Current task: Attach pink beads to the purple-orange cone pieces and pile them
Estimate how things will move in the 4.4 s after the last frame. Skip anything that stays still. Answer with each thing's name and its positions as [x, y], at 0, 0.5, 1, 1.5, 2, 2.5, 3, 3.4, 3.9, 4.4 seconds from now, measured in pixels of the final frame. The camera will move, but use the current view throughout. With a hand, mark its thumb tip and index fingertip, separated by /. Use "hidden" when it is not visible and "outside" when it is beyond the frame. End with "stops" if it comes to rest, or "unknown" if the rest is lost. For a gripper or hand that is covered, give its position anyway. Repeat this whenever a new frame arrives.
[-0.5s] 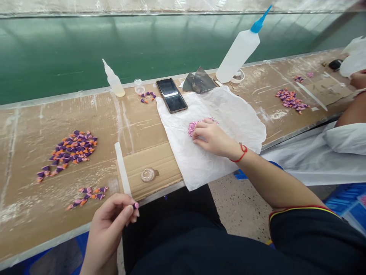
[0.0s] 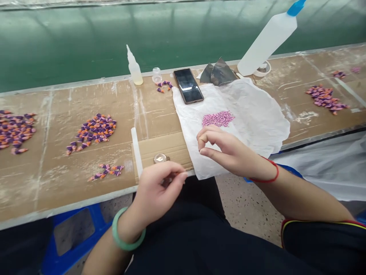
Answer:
purple cone piece with pink tip: [158, 188] [173, 193] [193, 200] [199, 207] [202, 212] [203, 213] [203, 213] [204, 213] [206, 212] [203, 214]
tiny pink bead: hidden [196, 178] [194, 192] hidden hidden hidden hidden hidden hidden hidden
left hand: [181, 173]/[183, 182] [191, 178]/[194, 188] [195, 193]/[188, 200] [198, 202]/[194, 209] [205, 206]/[198, 213] [204, 207]/[198, 215] [204, 209]/[198, 216] [205, 210]/[198, 215] [213, 208]/[202, 214] [204, 207]/[197, 216]
right hand: [199, 149]/[204, 154] [198, 172]/[202, 184] [199, 189]/[202, 204] [204, 196]/[211, 213] [207, 198]/[213, 214] [209, 196]/[213, 211] [209, 197]/[213, 211] [211, 197]/[213, 210] [210, 197]/[214, 210] [217, 202]/[210, 215]

